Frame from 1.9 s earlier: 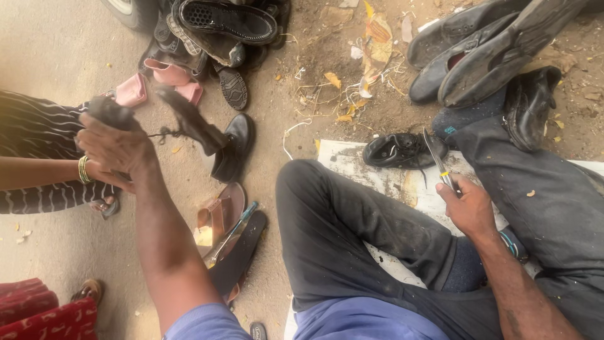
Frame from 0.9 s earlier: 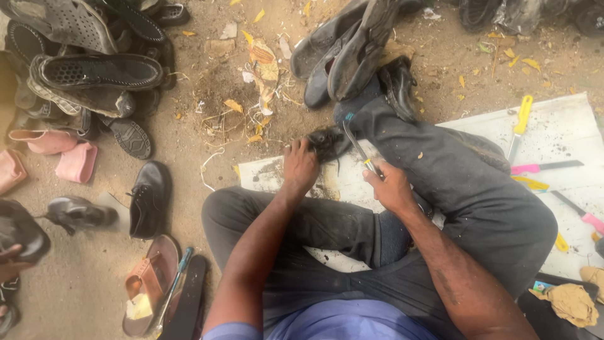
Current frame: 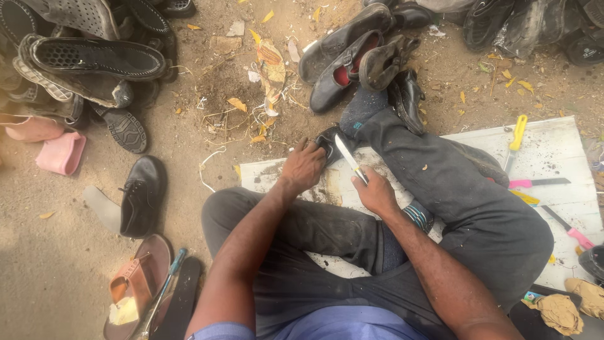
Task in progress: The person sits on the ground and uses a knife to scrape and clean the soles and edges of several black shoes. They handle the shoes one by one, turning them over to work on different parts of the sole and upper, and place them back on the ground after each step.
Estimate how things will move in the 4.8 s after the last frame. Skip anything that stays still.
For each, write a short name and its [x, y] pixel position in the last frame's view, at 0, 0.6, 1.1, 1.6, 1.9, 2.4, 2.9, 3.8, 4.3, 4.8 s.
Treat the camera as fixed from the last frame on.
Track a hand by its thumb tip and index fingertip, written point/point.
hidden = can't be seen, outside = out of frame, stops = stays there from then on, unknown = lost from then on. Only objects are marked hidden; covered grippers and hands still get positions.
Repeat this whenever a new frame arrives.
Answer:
knife with yellow and black handle: [355, 166] [331, 153] [334, 162] [333, 160] [340, 180] [339, 171] [330, 172] [344, 198] [347, 191] [353, 196]
small black lace-up shoe: [327, 145] [324, 139] [321, 139] [324, 139] [326, 140] [331, 136] [333, 141] [361, 154] [365, 155] [370, 154]
left hand: [324, 168]/[318, 163] [320, 161]/[321, 155] [319, 160]/[322, 156] [321, 159]/[322, 154] [321, 154]/[321, 149] [322, 155]/[321, 152] [323, 157]/[321, 154] [348, 167]/[347, 168] [346, 171]/[347, 172] [354, 178]/[356, 169]
right hand: [355, 178]/[359, 170] [334, 164]/[336, 154] [338, 171]/[340, 164] [333, 169]/[338, 165] [342, 188]/[347, 174] [339, 180]/[340, 179] [331, 176]/[325, 182] [341, 207]/[337, 206] [339, 194]/[338, 193] [348, 204]/[346, 211]

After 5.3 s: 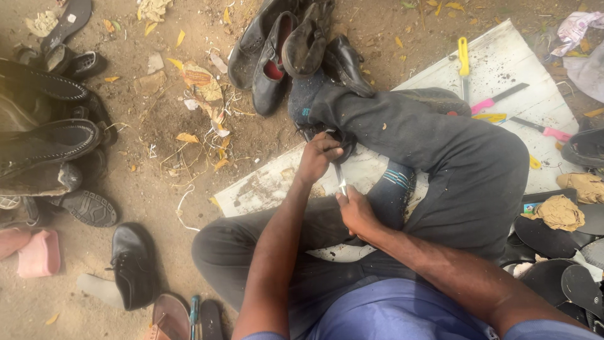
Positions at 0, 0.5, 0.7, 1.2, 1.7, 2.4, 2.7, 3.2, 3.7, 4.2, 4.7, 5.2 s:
knife with yellow and black handle: [342, 185] [331, 174] [332, 180] [335, 175] [354, 184] [324, 153] [322, 153] [320, 161] [321, 177] [324, 167] [317, 181] [316, 196]
small black lace-up shoe: [334, 144] [331, 145] [330, 141] [329, 143] [313, 157] [292, 147] [296, 147] [289, 145] [289, 149] [290, 143] [280, 154] [279, 151]
left hand: [340, 152]/[339, 147] [334, 142]/[335, 141] [329, 137]/[330, 136] [322, 147]/[329, 137] [328, 167]/[333, 166] [308, 151]/[304, 148] [311, 153]/[305, 152] [301, 150]/[300, 151] [298, 151]/[296, 154] [300, 144]/[297, 145] [282, 145]/[282, 139] [278, 137]/[279, 135]
right hand: [338, 192]/[336, 194] [326, 187]/[329, 184] [326, 190]/[330, 184] [329, 178]/[330, 179] [349, 187]/[354, 189] [325, 158]/[326, 156] [323, 157]/[325, 153] [318, 167]/[321, 167] [320, 180]/[322, 178] [321, 171]/[324, 170] [320, 188]/[323, 183] [319, 204]/[324, 204]

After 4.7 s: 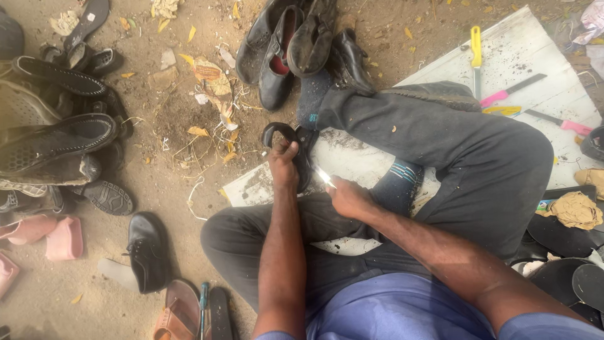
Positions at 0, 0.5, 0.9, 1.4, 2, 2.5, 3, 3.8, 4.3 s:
knife with yellow and black handle: [327, 180] [326, 196] [335, 189] [337, 197] [332, 203] [339, 188] [329, 178] [298, 156] [302, 161]
small black lace-up shoe: [291, 153] [290, 150] [299, 140] [300, 147] [305, 151] [311, 150] [302, 158] [294, 174] [293, 179]
left hand: [294, 144]/[293, 138] [290, 136]/[291, 134] [322, 149]/[295, 141] [316, 146]/[296, 140] [307, 142]/[301, 143] [301, 146]/[306, 145] [288, 159]/[292, 153] [292, 160]/[289, 164] [293, 163]/[291, 166]
right hand: [331, 188]/[333, 183] [329, 204]/[333, 204] [336, 195]/[340, 200] [337, 207]/[338, 204] [327, 211]/[331, 211] [327, 197]/[333, 195] [324, 194]/[328, 191] [303, 158]/[297, 148] [311, 165]/[307, 155]

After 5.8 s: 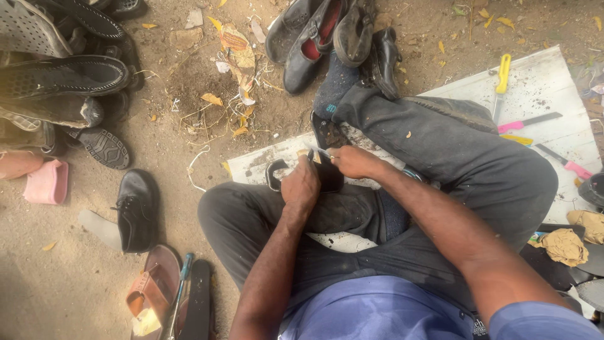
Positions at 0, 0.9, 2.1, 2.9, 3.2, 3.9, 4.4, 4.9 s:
knife with yellow and black handle: [326, 152] [330, 165] [385, 147] [356, 157] [354, 166] [363, 155] [355, 141] [360, 132]
small black lace-up shoe: [307, 176] [307, 186] [421, 115] hidden hidden hidden hidden hidden
detached black shoe sole: [330, 133] [330, 133] [330, 133] [342, 147] [347, 132] [352, 136] [352, 150] [240, 95]
left hand: [311, 163]/[306, 167] [325, 180]/[320, 180] [418, 143]/[408, 123] [329, 141]/[325, 133] [328, 127]/[324, 117] [335, 141]/[329, 143] [316, 161]/[318, 166] [226, 116]/[237, 126]
right hand: [335, 160]/[332, 152] [349, 173]/[337, 159] [376, 177]/[375, 158] [357, 164]/[357, 161] [361, 175]/[359, 168] [363, 163]/[364, 163] [357, 151]/[354, 147] [361, 145]/[356, 138]

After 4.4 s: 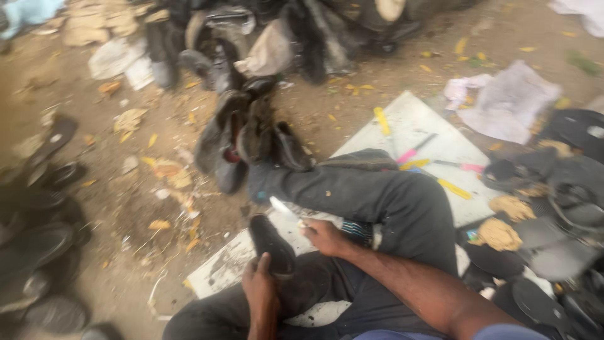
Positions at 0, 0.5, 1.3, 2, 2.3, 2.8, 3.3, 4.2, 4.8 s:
knife with yellow and black handle: [297, 221] [297, 213] [286, 235] [288, 231] [291, 228] [303, 235] [299, 231] stops
detached black shoe sole: [272, 246] [181, 233] [16, 141] stops
black strap shoe with red insole: [231, 156] [231, 156] [228, 137] [220, 186] [236, 224] [246, 230] [235, 230] [222, 233] [189, 246]
left hand: [265, 253]/[269, 256] [171, 240]/[184, 245] [230, 168]/[208, 155] [236, 196]/[234, 189] [267, 230]/[241, 222] [252, 242]/[233, 229] [218, 240]/[220, 239] [208, 251]/[205, 245] [186, 269]/[165, 280]
right hand: [302, 229]/[299, 226] [301, 224]/[297, 218] [289, 241]/[287, 231] [291, 238]/[289, 232] [293, 238]/[294, 235] [306, 245]/[304, 235] [302, 242]/[300, 231] stops

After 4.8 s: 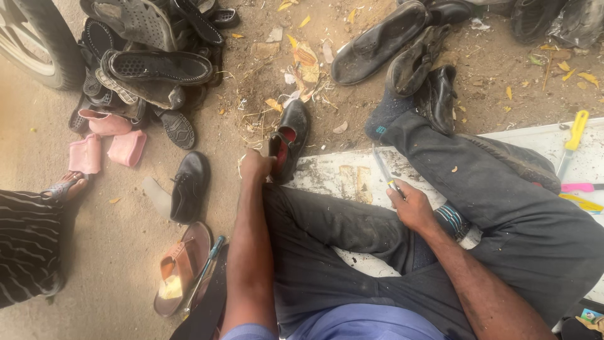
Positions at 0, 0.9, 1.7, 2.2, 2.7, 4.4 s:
knife with yellow and black handle: [391, 182] [381, 188] [380, 192] [374, 190] [374, 65] hidden
black strap shoe with red insole: [288, 140] [268, 139] [255, 128] [260, 125] [258, 114] [258, 114]
left hand: [276, 157]/[256, 156] [265, 150]/[253, 162] [258, 153]/[248, 159] [260, 138]/[249, 144] [310, 120]/[304, 113] [325, 116]/[321, 114]
right hand: [389, 191]/[390, 182] [380, 199]/[381, 189] [379, 200]/[382, 189] [377, 202]/[378, 187] [382, 80]/[382, 68] unknown

